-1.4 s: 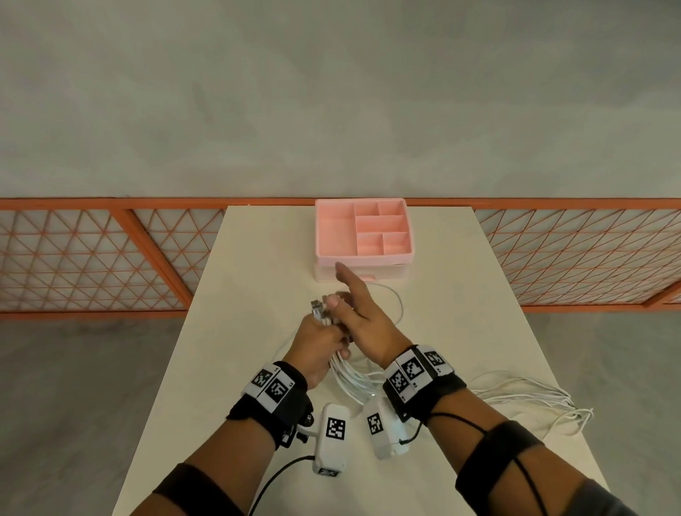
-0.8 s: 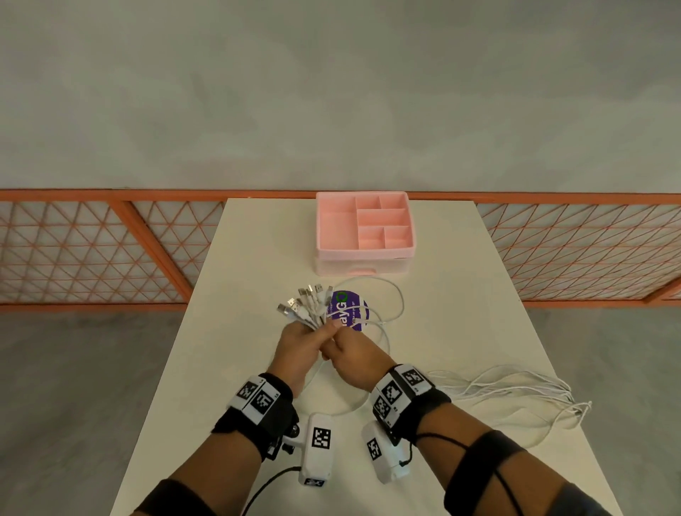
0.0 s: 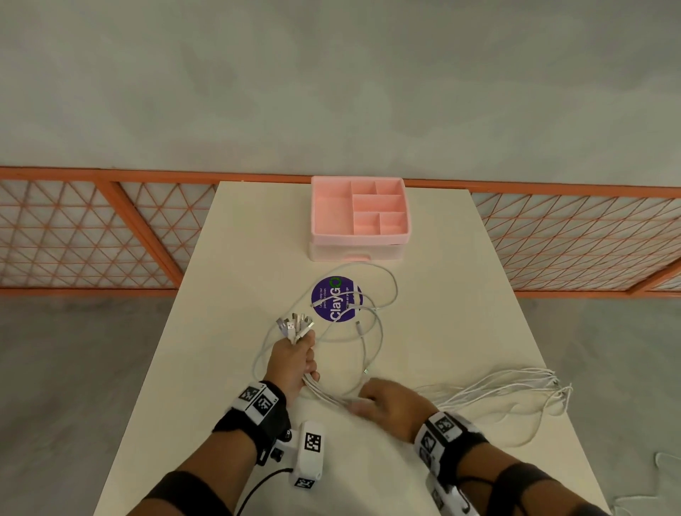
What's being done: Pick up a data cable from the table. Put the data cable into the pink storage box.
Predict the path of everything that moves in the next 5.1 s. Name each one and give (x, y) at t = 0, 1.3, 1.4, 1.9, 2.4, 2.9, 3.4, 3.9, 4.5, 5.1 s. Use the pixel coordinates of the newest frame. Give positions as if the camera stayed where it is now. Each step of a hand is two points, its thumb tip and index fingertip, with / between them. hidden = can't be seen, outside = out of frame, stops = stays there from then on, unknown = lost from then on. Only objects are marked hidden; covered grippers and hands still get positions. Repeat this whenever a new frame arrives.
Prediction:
bundle of white data cables: (325, 392) (321, 349) (319, 349) (337, 358) (343, 348) (341, 361) (337, 359) (352, 357) (354, 362) (360, 349)
white data cable: (375, 328) (338, 334) (329, 329) (391, 336) (372, 301) (392, 307) (423, 260) (373, 308) (463, 259) hidden
left hand: (311, 333)/(312, 346) (316, 305)/(327, 318) (307, 302)/(320, 312) (317, 290)/(317, 311) (349, 295)/(351, 295) (345, 312)/(342, 311) (341, 309)/(340, 309) (360, 307)/(361, 308) (353, 308)/(354, 311) (340, 273)/(341, 295)
right hand: (347, 406)/(366, 411) (333, 339)/(316, 318) (343, 343)/(330, 331) (403, 335)/(392, 338) (370, 300)/(365, 292) (410, 303)/(402, 278) (446, 258)/(435, 260) (368, 308)/(371, 310) (548, 223)/(534, 219) (452, 290)/(459, 285)

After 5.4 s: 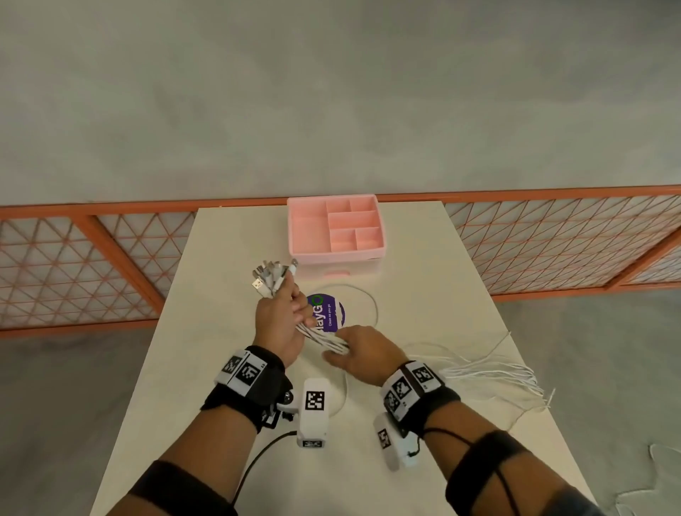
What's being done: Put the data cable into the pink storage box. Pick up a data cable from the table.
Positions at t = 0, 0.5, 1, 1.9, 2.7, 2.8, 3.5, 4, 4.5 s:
bundle of white data cables: (321, 337) (343, 378) (309, 398) (308, 375) (316, 359) (315, 359) (307, 366) (310, 344) (358, 334)
white data cable: (376, 304) (376, 304) (334, 298) (313, 298) (324, 305) (317, 306) (328, 309) (347, 297) hidden
left hand: (291, 272)/(297, 296) (270, 305)/(272, 326) (291, 331)/(285, 348) (298, 313)/(302, 336) (321, 330)/(332, 331) (322, 330)/(332, 335) (319, 329)/(313, 337) (256, 277)/(258, 301) (243, 281)/(245, 304)
right hand: (323, 361)/(334, 359) (440, 389)/(443, 381) (349, 342)/(350, 337) (304, 337)/(308, 339) (283, 326)/(283, 278) (279, 320)/(272, 282) (278, 284)/(281, 294) (343, 373)/(359, 368) (485, 337)/(496, 342)

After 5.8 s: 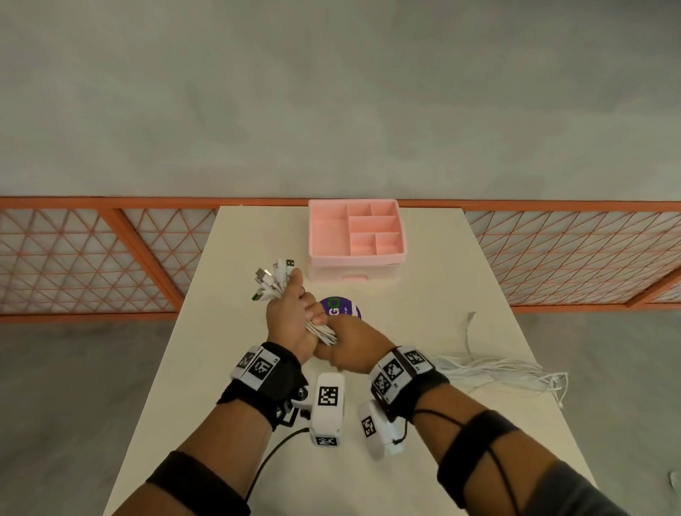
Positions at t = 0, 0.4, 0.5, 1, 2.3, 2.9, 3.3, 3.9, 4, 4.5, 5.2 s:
bundle of white data cables: (319, 332) (343, 339) (350, 345) (324, 334) (360, 331) (357, 299) (382, 308) (378, 307) (371, 309) (380, 315) (370, 290)
left hand: (300, 271)/(301, 296) (265, 277)/(269, 301) (281, 283)/(285, 307) (304, 286)/(308, 301) (387, 342)/(370, 348) (355, 279)/(351, 306) (362, 285)/(357, 313) (361, 290)/(347, 322) (354, 285)/(341, 318) (409, 307)/(382, 336) (383, 261)/(375, 293)
right hand: (310, 354)/(319, 346) (400, 360)/(412, 367) (402, 374)/(414, 371) (329, 355)/(347, 365) (374, 332)/(389, 330) (379, 287)/(381, 272) (341, 347)/(342, 340) (339, 370)/(345, 340) (350, 353)/(356, 328) (373, 261)/(398, 277) (376, 269)/(381, 280)

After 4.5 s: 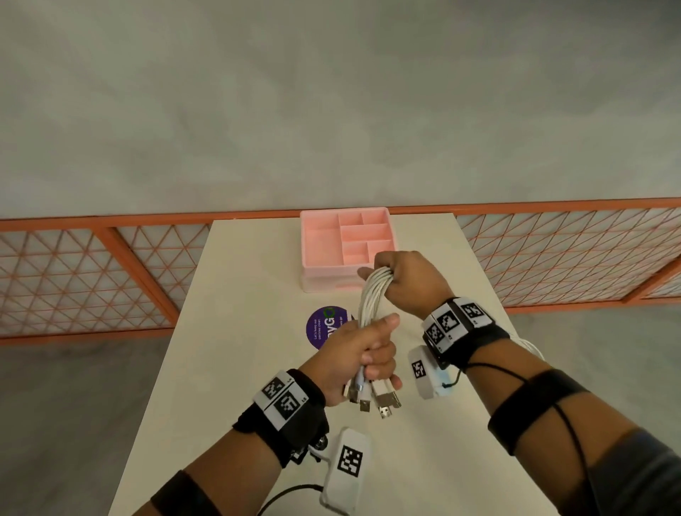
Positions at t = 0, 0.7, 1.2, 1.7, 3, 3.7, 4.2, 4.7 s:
bundle of white data cables: (370, 325) (359, 299) (350, 265) (316, 315) (362, 324) (371, 336) (371, 324) (362, 313)
left hand: (397, 315)/(372, 345) (370, 271)/(363, 302) (338, 194)/(345, 229) (308, 241)/(313, 269) (384, 328)/(381, 338) (391, 313)/(375, 327) (380, 297)/(383, 317) (365, 287)/(368, 305)
right hand: (362, 271)/(387, 285) (365, 278)/(371, 289) (349, 313)/(359, 332) (325, 377)/(342, 384) (380, 349)/(380, 338) (376, 279)/(366, 298) (372, 265)/(367, 283) (375, 275)/(369, 286)

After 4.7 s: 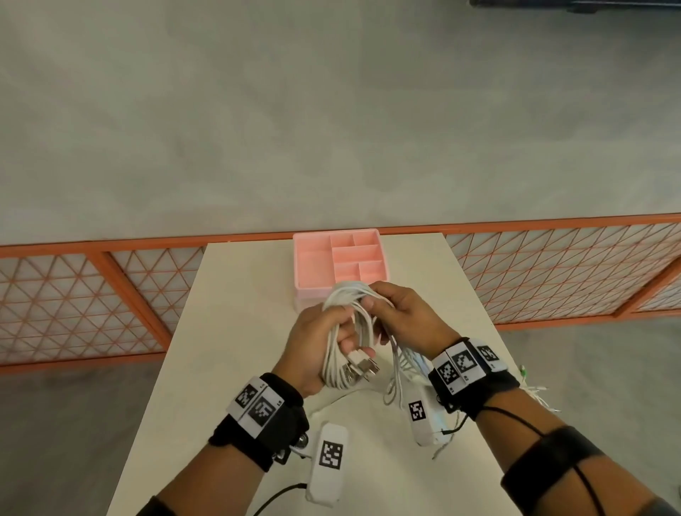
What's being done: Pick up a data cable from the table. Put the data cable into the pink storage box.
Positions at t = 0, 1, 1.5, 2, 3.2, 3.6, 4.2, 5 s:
bundle of white data cables: (351, 335) (314, 291) (303, 299) (300, 301) (322, 280) (337, 295) (325, 296) (331, 282)
left hand: (354, 309)/(356, 327) (308, 255)/(306, 272) (291, 263)/(298, 279) (278, 259)/(285, 272) (298, 233)/(294, 250) (328, 256)/(328, 270) (319, 258)/(314, 274) (327, 243)/(329, 259)
right hand: (363, 297)/(358, 308) (322, 340)/(321, 345) (311, 383)/(308, 370) (325, 380)/(323, 366) (371, 380)/(383, 375) (372, 313)/(378, 274) (340, 299)/(342, 302) (326, 327)/(331, 344)

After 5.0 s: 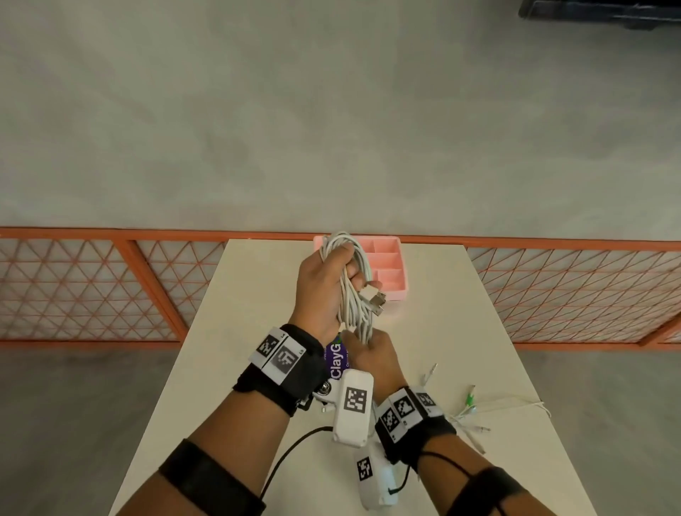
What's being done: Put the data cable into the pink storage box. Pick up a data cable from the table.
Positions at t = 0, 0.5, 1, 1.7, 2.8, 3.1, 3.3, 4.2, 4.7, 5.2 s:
bundle of white data cables: (353, 289) (337, 301) (329, 319) (330, 318) (370, 337) (372, 356) (374, 357) (381, 356) (381, 346) (387, 341)
left hand: (353, 250)/(355, 267) (332, 262)/(334, 279) (333, 287)/(333, 298) (345, 286)/(331, 292) (403, 375)/(384, 335) (384, 369)/(382, 364) (386, 359)/(384, 358) (397, 346)/(394, 341) (391, 323)/(394, 323) (392, 314)/(398, 317)
right hand: (344, 334)/(348, 351) (330, 350)/(339, 366) (337, 380)/(343, 384) (359, 398)/(376, 405) (387, 363)/(383, 333) (382, 345)/(385, 321) (383, 333)/(374, 315) (392, 329)/(384, 300) (395, 337)/(392, 284) (418, 335)/(393, 288)

